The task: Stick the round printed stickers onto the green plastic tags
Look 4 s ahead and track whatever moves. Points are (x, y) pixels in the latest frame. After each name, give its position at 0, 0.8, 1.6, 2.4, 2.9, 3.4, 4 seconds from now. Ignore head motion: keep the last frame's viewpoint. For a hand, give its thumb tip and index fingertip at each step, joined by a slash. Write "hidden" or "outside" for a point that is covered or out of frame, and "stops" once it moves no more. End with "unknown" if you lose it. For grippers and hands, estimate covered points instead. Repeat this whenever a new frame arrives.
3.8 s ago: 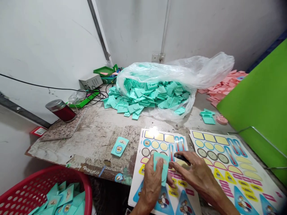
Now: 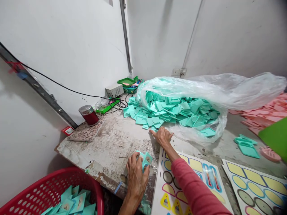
green plastic tag: hidden (172, 181) outside (180, 197) (177, 200) (183, 205) (204, 209)
black tweezers: hidden (185, 202) outside outside outside outside (240, 211)
printed sticker sheet: (191, 188) (191, 188) (191, 188) (191, 188) (211, 214) outside outside
left hand: (144, 164)/(144, 159) (177, 178)/(177, 171) (193, 195)/(210, 202) (188, 188)/(190, 194) (185, 190)/(186, 195) (193, 196)/(192, 200) (214, 196)/(206, 197)
right hand: (152, 130)/(159, 130) (188, 200)/(184, 191) outside (230, 211)/(232, 210) outside unknown

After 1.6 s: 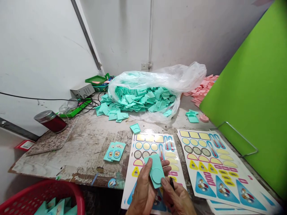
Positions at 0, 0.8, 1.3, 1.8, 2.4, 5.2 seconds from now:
green plastic tag: (156, 171) (143, 163) (141, 167) (145, 168) (159, 165) (147, 159)
black tweezers: (172, 183) (184, 162) (194, 161) (188, 159) (181, 158) (174, 151)
printed sticker sheet: (155, 170) (155, 170) (163, 167) (183, 164) (207, 160) (207, 160)
left hand: (149, 158)/(162, 159) (147, 155)/(151, 159) (146, 157)/(149, 162) (151, 159)/(153, 163) (163, 154)/(162, 158) (150, 149)/(153, 155)
right hand: (162, 178)/(165, 193) (176, 160)/(180, 160) (188, 158)/(188, 161) unknown

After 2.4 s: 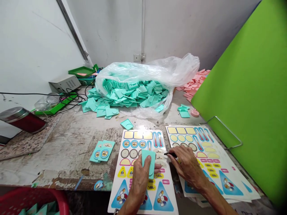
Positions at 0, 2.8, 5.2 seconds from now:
green plastic tag: (148, 164) (133, 159) (131, 152)
black tweezers: (171, 155) (164, 148) (154, 141)
left hand: (152, 152)/(152, 155) (138, 149)/(142, 154) (132, 143)/(136, 143)
right hand: (170, 154)/(169, 154) (154, 148)/(155, 145) (146, 141)/(151, 143)

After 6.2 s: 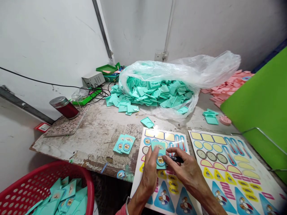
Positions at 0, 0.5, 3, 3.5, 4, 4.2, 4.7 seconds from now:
green plastic tag: (159, 155) (137, 140) (122, 139) stops
green plastic tag: (148, 122) (147, 122) (175, 170) (174, 170) (167, 169) (146, 153) (150, 155)
black tweezers: (176, 159) (156, 122) (197, 165) (194, 163) (188, 161) (186, 150) (166, 145)
right hand: (164, 156)/(166, 153) (151, 123)/(156, 126) (185, 162)/(182, 158) (182, 160)/(181, 158) (179, 161)/(183, 158) (178, 148)/(179, 147) (162, 142)/(164, 145)

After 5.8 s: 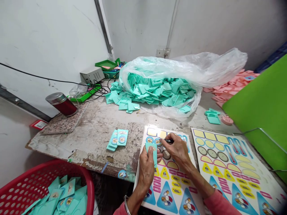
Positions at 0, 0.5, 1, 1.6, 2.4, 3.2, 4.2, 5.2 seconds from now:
green plastic tag: (122, 137) (122, 137) (122, 137) (122, 137) (122, 137) (99, 135) (96, 134) (96, 134)
green plastic tag: (152, 155) (155, 156) (156, 155) (132, 154) (132, 154) (109, 140) (99, 144) (99, 144)
green plastic tag: hidden hidden hidden hidden hidden hidden (166, 166) (178, 170)
black tweezers: (169, 141) (174, 162) (172, 160) (155, 116) (151, 113) (156, 116) (204, 178) (198, 170)
bunch of green plastic tags: (129, 106) (129, 106) (129, 106) (129, 106) (143, 114) (141, 121) stops
left hand: (153, 144)/(155, 148) (145, 145)/(155, 143) unknown
right hand: (162, 137)/(167, 141) (161, 159)/(162, 156) (162, 158)/(166, 156) (150, 118)/(151, 118) (149, 119)/(150, 114) (152, 120)/(154, 112) (194, 177)/(195, 169) (192, 168)/(195, 171)

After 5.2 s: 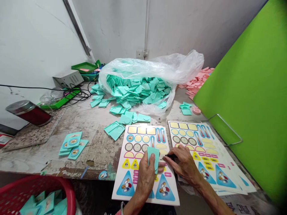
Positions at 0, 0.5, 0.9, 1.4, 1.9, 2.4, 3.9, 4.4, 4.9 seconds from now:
green plastic tag: (153, 159) (154, 164) (153, 165) (134, 157) (121, 157) (123, 154) hidden (125, 154) (125, 153)
black tweezers: (171, 156) (173, 155) (170, 156) (167, 140) (145, 135) (139, 135) (140, 132) (138, 152) (140, 150)
left hand: (156, 152)/(158, 153) (149, 159)/(150, 155) unknown
right hand: (166, 156)/(169, 158) (162, 154)/(161, 151) (159, 155)/(158, 153) (156, 140)/(158, 138) (141, 136)/(143, 137) (137, 135)/(138, 136) (129, 132)/(136, 135) (126, 153)/(134, 153) (131, 152)/(140, 151)

